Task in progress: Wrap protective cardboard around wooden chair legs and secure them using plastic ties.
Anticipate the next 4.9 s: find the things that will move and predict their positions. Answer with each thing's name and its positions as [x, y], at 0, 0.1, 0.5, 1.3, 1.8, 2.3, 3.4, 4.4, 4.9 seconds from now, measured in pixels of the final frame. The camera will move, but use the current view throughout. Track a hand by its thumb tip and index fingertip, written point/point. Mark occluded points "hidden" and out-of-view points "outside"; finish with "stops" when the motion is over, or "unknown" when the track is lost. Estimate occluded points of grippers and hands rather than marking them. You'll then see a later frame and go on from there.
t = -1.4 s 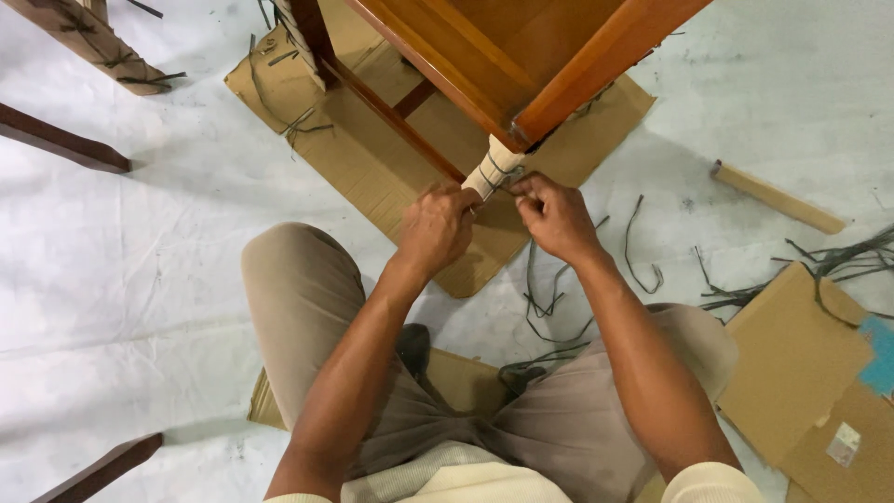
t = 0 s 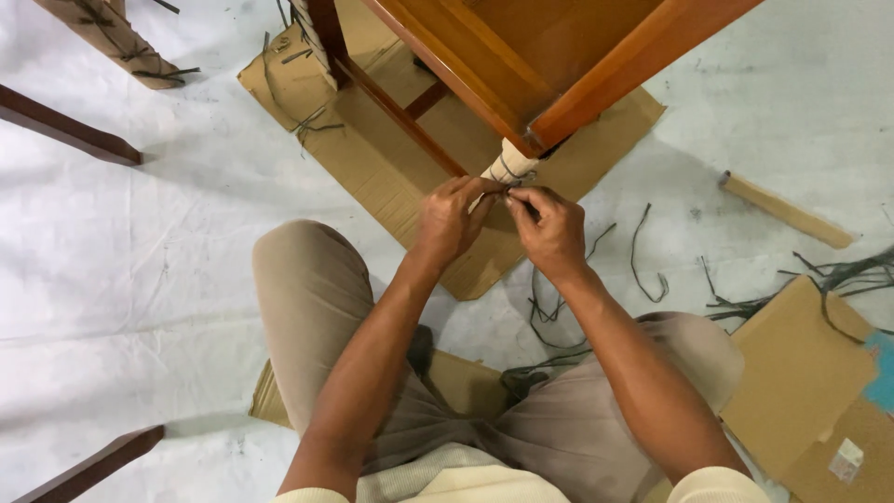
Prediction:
left hand: [494, 197]/[498, 188] [495, 198]/[497, 189] [493, 200]/[495, 188] [495, 200]/[495, 188] [495, 197]/[495, 187] [496, 197]/[496, 185] [491, 196]/[491, 184] [486, 184]/[481, 174] [482, 178]/[479, 170]

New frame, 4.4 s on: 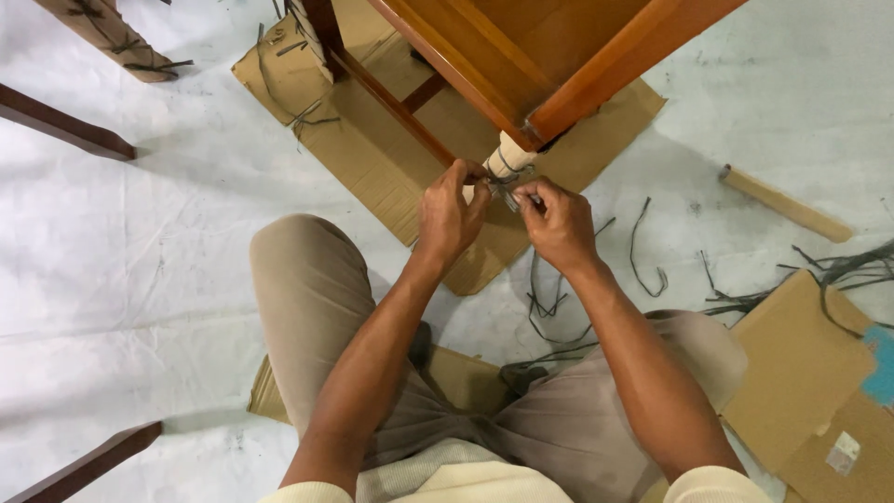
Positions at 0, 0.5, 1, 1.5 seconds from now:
black plastic tie: [500, 186] [497, 190] [501, 194] [544, 219]
left hand: [485, 182]/[479, 173] [481, 177]/[477, 168] [488, 175]/[483, 164] [499, 191]/[485, 195]
right hand: [519, 197]/[520, 191] [512, 210]/[515, 207] [505, 226]/[513, 224] [540, 233]/[545, 230]

